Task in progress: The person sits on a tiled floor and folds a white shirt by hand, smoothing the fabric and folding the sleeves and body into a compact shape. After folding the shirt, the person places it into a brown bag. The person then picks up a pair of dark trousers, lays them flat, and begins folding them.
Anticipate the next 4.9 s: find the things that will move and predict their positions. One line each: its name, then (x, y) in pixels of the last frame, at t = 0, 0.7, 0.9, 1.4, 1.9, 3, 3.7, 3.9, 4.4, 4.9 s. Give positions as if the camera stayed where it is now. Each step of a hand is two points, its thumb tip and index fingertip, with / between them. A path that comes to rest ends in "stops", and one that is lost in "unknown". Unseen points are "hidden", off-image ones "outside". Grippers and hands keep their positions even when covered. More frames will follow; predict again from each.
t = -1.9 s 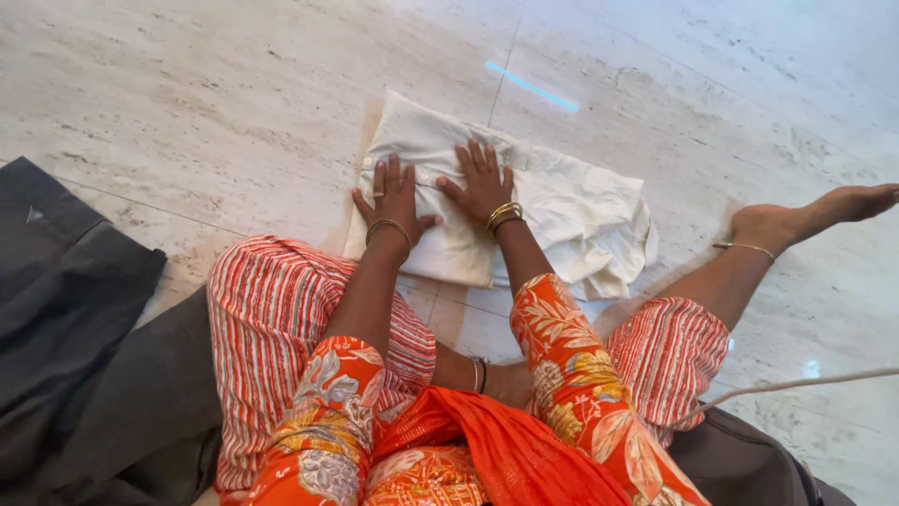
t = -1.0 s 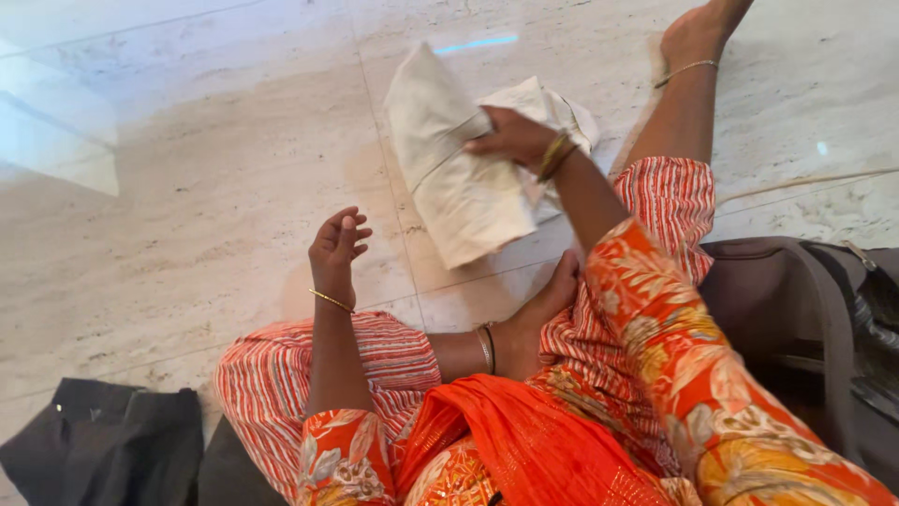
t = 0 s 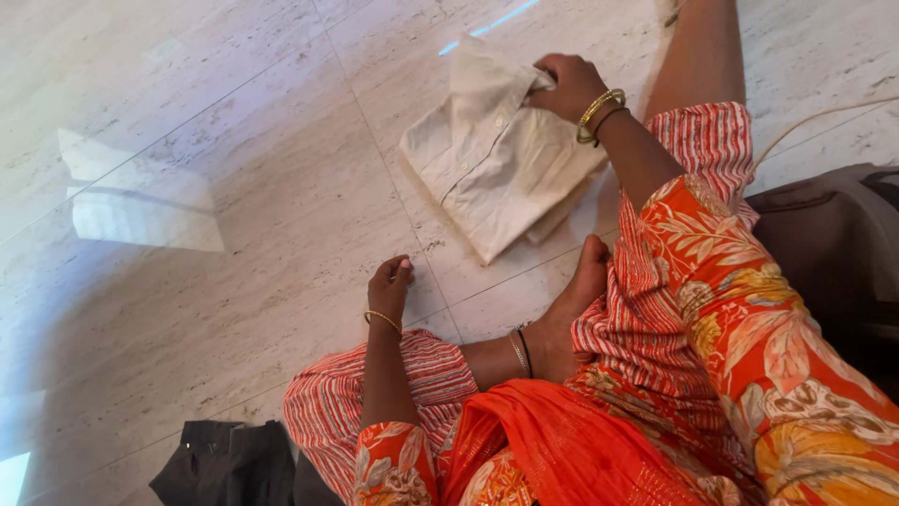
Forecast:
white collared shirt: (494, 152) (437, 199) (437, 203) (445, 218) (445, 230) (453, 240) (437, 227) (429, 238) (435, 229) (429, 223)
left hand: (407, 261)/(407, 258) (394, 250)/(378, 247) (409, 268)/(395, 266) (472, 265)/(444, 234) (441, 241)/(438, 235) (431, 238)/(424, 221) (513, 283)/(475, 237) (523, 326)/(488, 254) (398, 275)/(391, 284) (374, 254)/(371, 258)
right hand: (523, 102)/(534, 76) (518, 238)/(513, 206) (514, 235)/(516, 205) (498, 223)/(514, 205) (496, 213)/(499, 199) (484, 205)/(491, 172) (487, 240)/(479, 206) (496, 216)/(487, 190) (487, 209)/(506, 211) (489, 195)/(498, 199)

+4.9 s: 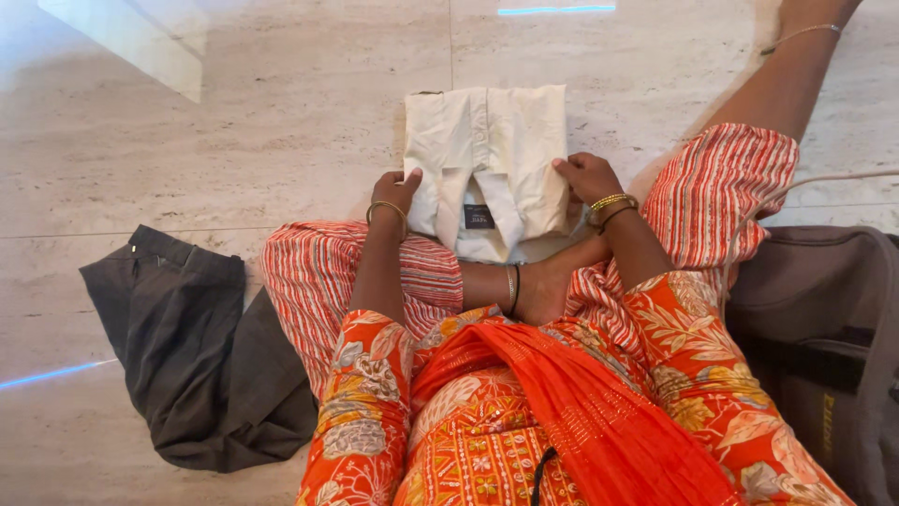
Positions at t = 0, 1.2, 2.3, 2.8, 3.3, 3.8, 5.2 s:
white collared shirt: (485, 166) (500, 198) (498, 172) (500, 172) (494, 177) (489, 178) outside
left hand: (418, 173)/(410, 177) (414, 117)/(407, 118) (428, 202)/(413, 203) (435, 216)/(415, 198) (432, 226)/(409, 206) (441, 213)/(424, 208) outside
right hand: (558, 163)/(561, 171) (604, 106)/(604, 108) (574, 182)/(585, 169) (568, 204)/(577, 186) (563, 220)/(587, 187) (547, 202)/(569, 191) outside

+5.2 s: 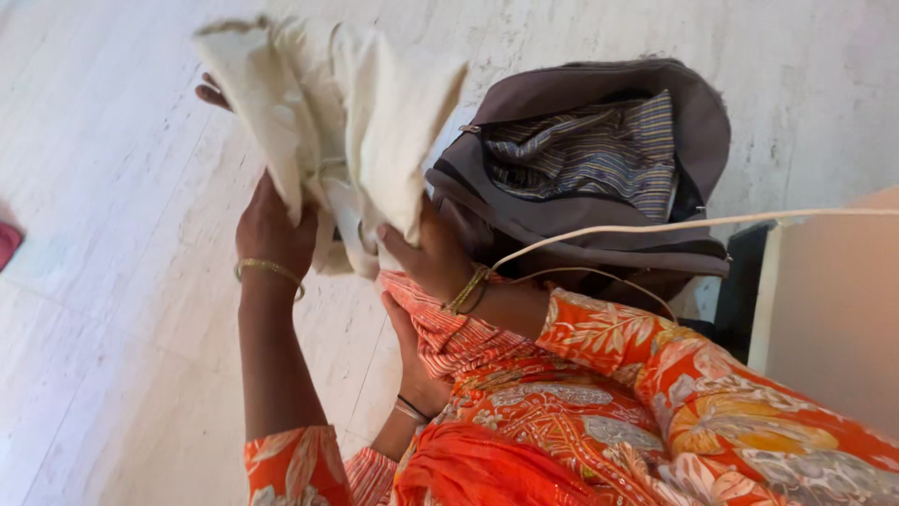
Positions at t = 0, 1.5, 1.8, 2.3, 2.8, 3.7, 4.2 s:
white collared shirt: (337, 134) (585, 153) (600, 147) (592, 174) (591, 182) (586, 186) (599, 171)
left hand: (315, 204)/(291, 166) (556, 240)/(589, 181) (599, 196)/(612, 123) (629, 186)/(647, 119) (611, 209)/(640, 142) (535, 227)/(544, 182) (587, 241)/(567, 234)
right hand: (384, 234)/(389, 196) (479, 331)/(475, 274) (485, 329)/(469, 287) (480, 333)/(467, 287) (478, 334)/(469, 286) (472, 335)/(457, 295) (484, 364)/(442, 326)

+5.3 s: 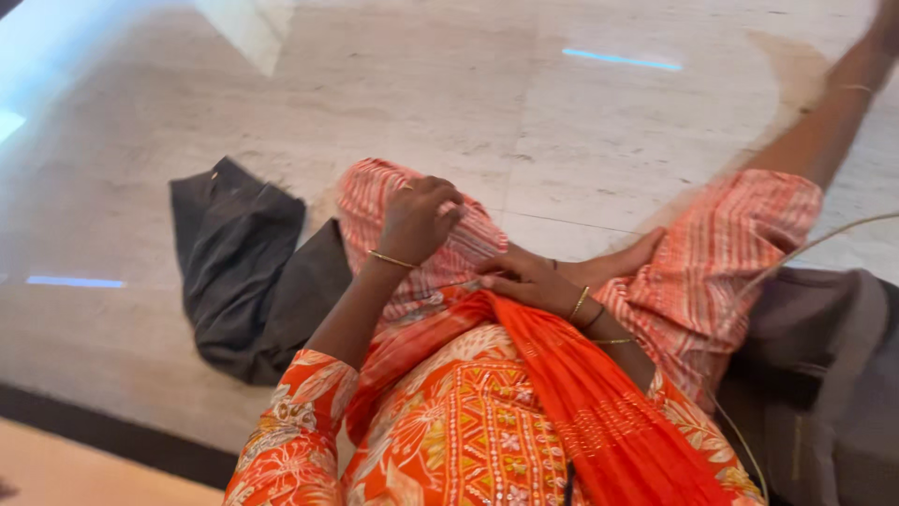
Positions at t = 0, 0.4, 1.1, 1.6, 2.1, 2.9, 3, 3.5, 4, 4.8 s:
dark grey trousers: (253, 274) (250, 288) (304, 150) (511, 179) (519, 171) (462, 145) (466, 143) (465, 137) (477, 155) (470, 147)
left hand: (455, 212)/(452, 204) (279, 308)/(205, 318) (336, 155)/(324, 149) (456, 189)/(471, 163) (531, 231)/(549, 203) (530, 239)/(505, 230) (527, 237)/(507, 226) (518, 227)/(517, 212) (537, 225)/(550, 208) (534, 239)/(542, 233)
right hand: (491, 285)/(482, 275) (489, 267)/(483, 271) (493, 267)/(487, 268) (510, 249)/(508, 246) (645, 214)/(676, 198) (559, 227)/(572, 203) (558, 224)/(570, 202) (548, 234)/(554, 209) (559, 219)/(562, 209) (571, 204)/(575, 186)

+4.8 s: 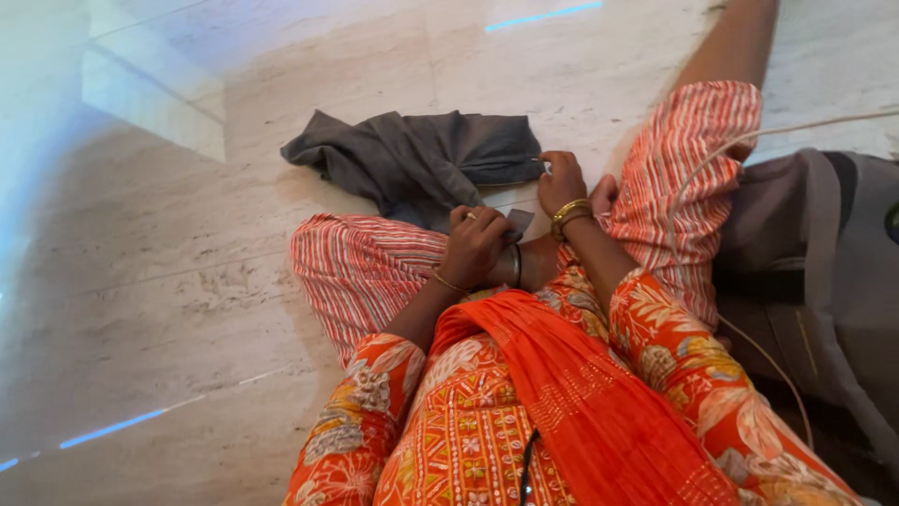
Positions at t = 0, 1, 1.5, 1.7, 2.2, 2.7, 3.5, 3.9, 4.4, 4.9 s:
dark grey trousers: (414, 166) (451, 171) (437, 164) (433, 162) (446, 149) (456, 152) (486, 166) (476, 178) (425, 155) (497, 159)
left hand: (506, 235)/(510, 228) (519, 272)/(529, 253) (514, 240)/(518, 225) (509, 240)/(515, 229) (456, 205)/(451, 193) (522, 229)/(529, 199) (417, 173)/(411, 112) (408, 164)/(402, 140) (302, 193)/(261, 193) (301, 197)/(281, 198)
right hand: (547, 174)/(545, 155) (535, 189)/(530, 182) (518, 230)/(507, 217) (514, 229)/(509, 220) (516, 243)/(520, 189) (534, 235)/(539, 194) (561, 218)/(568, 188) (537, 237)/(539, 211) (717, 119)/(755, 97) (814, 108)/(867, 90)

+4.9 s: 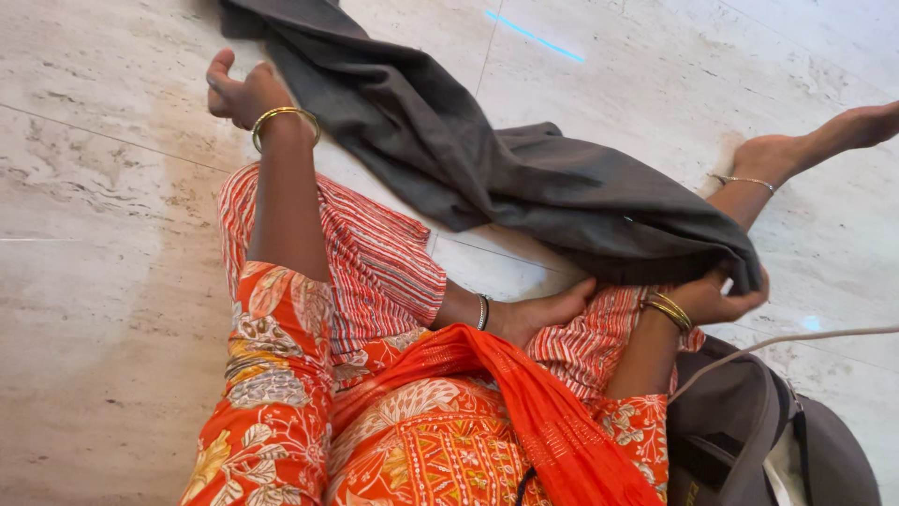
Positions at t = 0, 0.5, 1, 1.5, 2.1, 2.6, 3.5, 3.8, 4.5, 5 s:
dark grey trousers: (485, 162) (490, 153) (503, 158) (490, 166) (514, 108) (468, 79) (478, 98) (543, 113) stops
left hand: (265, 69)/(232, 52) (348, 79)/(350, 28) (326, 34)/(336, 13) (256, 18)/(253, 4) (211, 0)/outside (227, 61)/(218, 48) outside (420, 101)/(438, 11) (447, 111)/(444, 84) (457, 111)/(454, 103)
right hand: (720, 260)/(751, 265) (734, 268)/(773, 272) (741, 270)/(781, 275) (738, 268)/(771, 281) (833, 155)/(868, 160) (728, 221)/(735, 202) (732, 202)/(753, 197) (666, 186)/(691, 173) (650, 188)/(671, 169) (649, 186)/(670, 166)

